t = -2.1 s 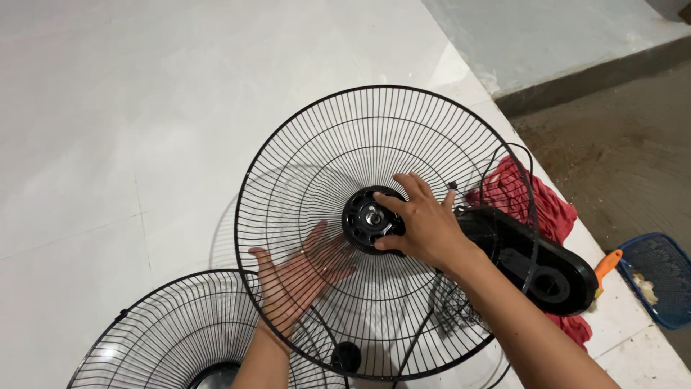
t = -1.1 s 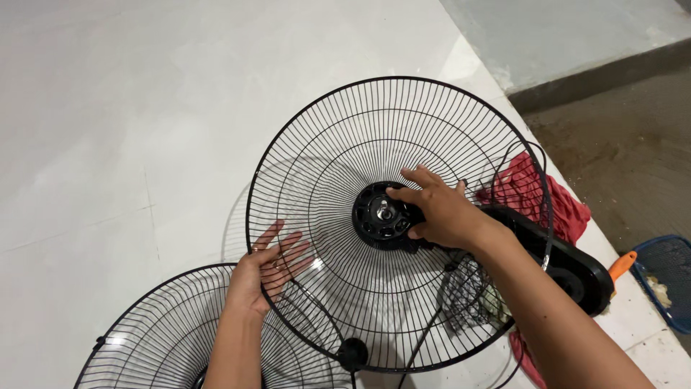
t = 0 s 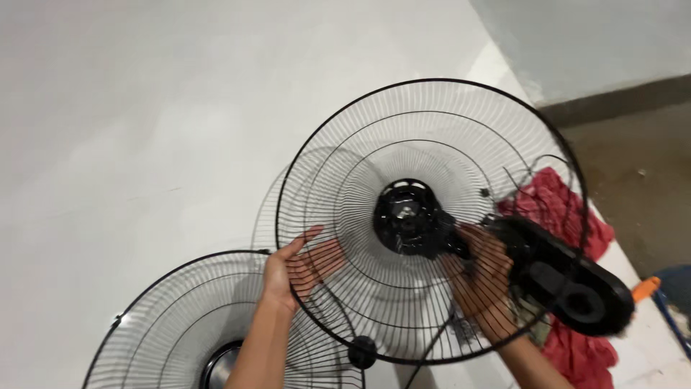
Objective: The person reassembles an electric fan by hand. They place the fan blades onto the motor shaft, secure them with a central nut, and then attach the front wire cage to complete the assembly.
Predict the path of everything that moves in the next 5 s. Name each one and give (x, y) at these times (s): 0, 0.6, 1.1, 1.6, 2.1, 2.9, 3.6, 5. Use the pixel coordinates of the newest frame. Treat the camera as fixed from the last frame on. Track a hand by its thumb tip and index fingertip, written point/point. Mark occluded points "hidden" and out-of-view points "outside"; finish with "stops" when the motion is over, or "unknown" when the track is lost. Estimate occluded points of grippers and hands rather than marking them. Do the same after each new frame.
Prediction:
black wire rear fan grille with open hub: (408, 210) (388, 183) (336, 138) (266, 180) (284, 199) stops
black plastic locking ring nut: (399, 219) (399, 219) (399, 219) (399, 219) (399, 219) (414, 211) stops
left hand: (299, 237)/(322, 229) (281, 240)/(300, 226) (244, 233)/(263, 210) (241, 285)/(230, 258) (268, 284)/(206, 288) (423, 250)/(391, 192) stops
right hand: (458, 258)/(468, 233) (401, 238)/(420, 186) (426, 237)/(439, 187) (434, 248)/(439, 193) (399, 224)/(439, 200) (404, 233)/(408, 192) (410, 234)/(420, 188) (410, 236)/(408, 193)

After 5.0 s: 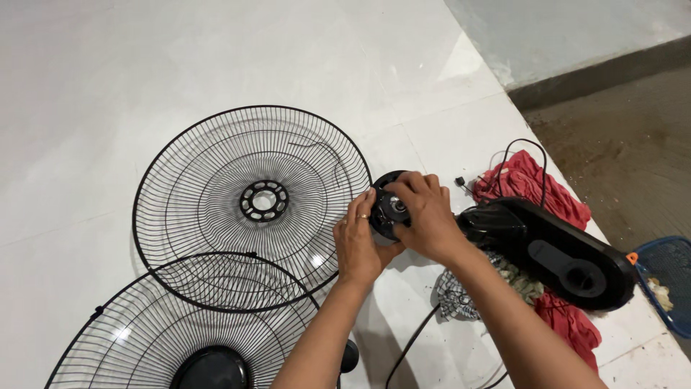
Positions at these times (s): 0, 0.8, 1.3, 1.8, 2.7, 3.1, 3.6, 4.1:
right hand: (397, 229)/(392, 186) (400, 231)/(393, 183) (392, 231)/(396, 176) (393, 228)/(392, 179) (420, 216)/(430, 158) (424, 210)/(438, 175) (435, 203)/(453, 167) (409, 215)/(445, 165)

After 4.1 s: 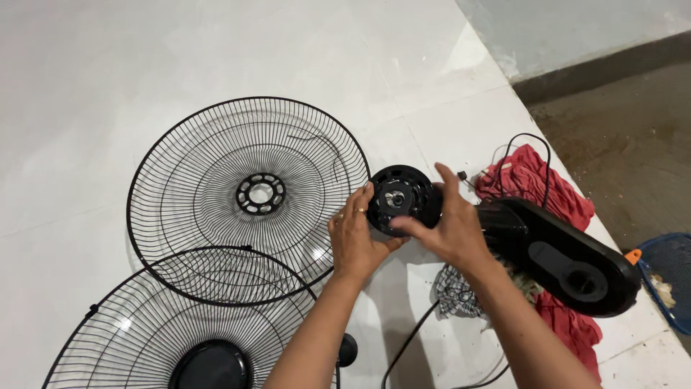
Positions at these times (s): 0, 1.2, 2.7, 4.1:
black plastic locking ring nut: (397, 200) (396, 200) (400, 203) (447, 264)
right hand: (406, 214)/(443, 165) (403, 211)/(441, 165) (389, 230)/(382, 167) (459, 262)/(452, 248)

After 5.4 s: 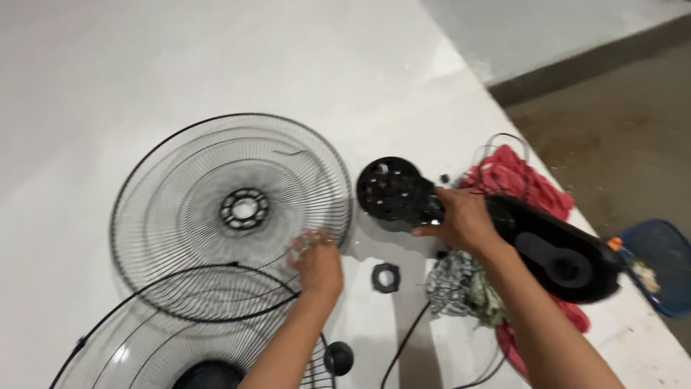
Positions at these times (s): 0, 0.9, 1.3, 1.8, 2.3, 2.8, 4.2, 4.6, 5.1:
black wire rear fan grille with open hub: (245, 209) (417, 131) (429, 148) (427, 187) (418, 190) (423, 184) (424, 179) (420, 178) (409, 181)
black fan motor with mounting base: (499, 224) (502, 216) (506, 214) (502, 211) (504, 213) (517, 212) (523, 215) stops
left hand: (328, 249)/(317, 224) (393, 247)/(403, 208) (417, 281)/(451, 240) (420, 307)/(452, 274) (415, 315)/(454, 280) (396, 321)/(438, 295) (363, 308)/(419, 272) (354, 299)/(335, 235) (335, 276)/(310, 245)
right hand: (415, 235)/(428, 193) (419, 234)/(433, 193) (426, 229)/(437, 183) (420, 235)/(433, 182) (435, 228)/(449, 179) (450, 220)/(451, 188) (455, 181)/(421, 162) (446, 175)/(423, 162) (516, 146)/(511, 112)

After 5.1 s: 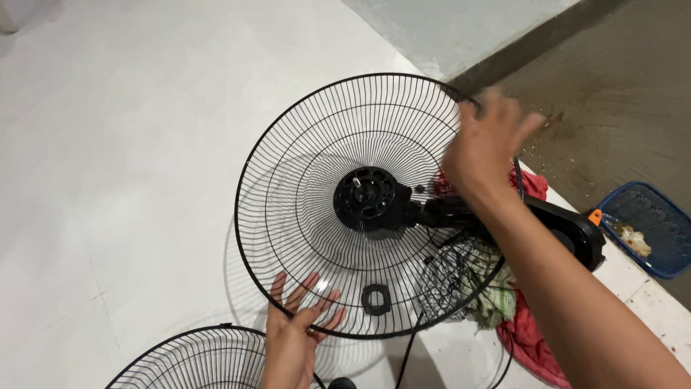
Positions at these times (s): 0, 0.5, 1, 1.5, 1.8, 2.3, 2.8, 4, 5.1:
left hand: (311, 304)/(285, 275) (309, 310)/(280, 277) (307, 311)/(277, 278) (306, 312)/(278, 276) (309, 314)/(282, 278) (304, 308)/(283, 273) (301, 300)/(281, 266) (297, 298)/(280, 262) (325, 313)/(297, 281)
right hand: (465, 146)/(455, 115) (409, 171)/(400, 148) (364, 195)/(352, 191) (366, 189)/(354, 185) (365, 185)/(353, 182) (365, 184)/(354, 181) (366, 180)/(352, 178) stops

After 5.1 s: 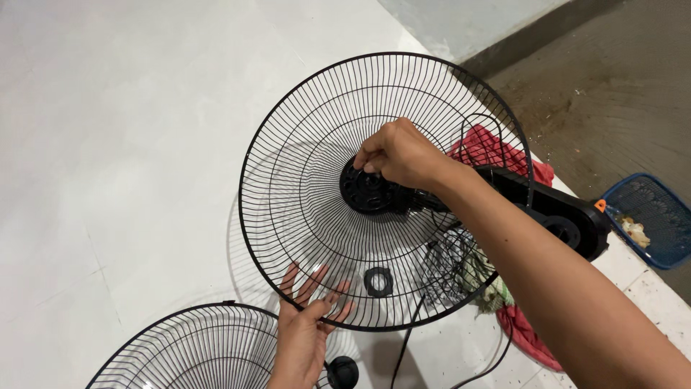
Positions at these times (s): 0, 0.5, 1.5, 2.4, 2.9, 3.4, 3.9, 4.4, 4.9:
black fan motor with mounting base: (486, 197) (485, 196) (486, 195) (484, 196) (482, 194) (481, 193) (476, 204) (475, 210) (442, 217)
left hand: (326, 300)/(297, 268) (309, 293)/(285, 255) (283, 266)/(272, 225) (272, 258)/(268, 216) (298, 233)/(244, 203) (388, 220)/(335, 172) (371, 233)/(336, 176) (321, 245)/(283, 217) (359, 206)/(357, 195)
right hand: (371, 164)/(359, 163) (369, 167)/(359, 163) (371, 164)/(358, 162) (369, 167)/(359, 164) (365, 167)/(356, 164) (367, 169)/(355, 163) (358, 184)/(351, 184) (365, 182)/(356, 180) (438, 174)/(427, 158)

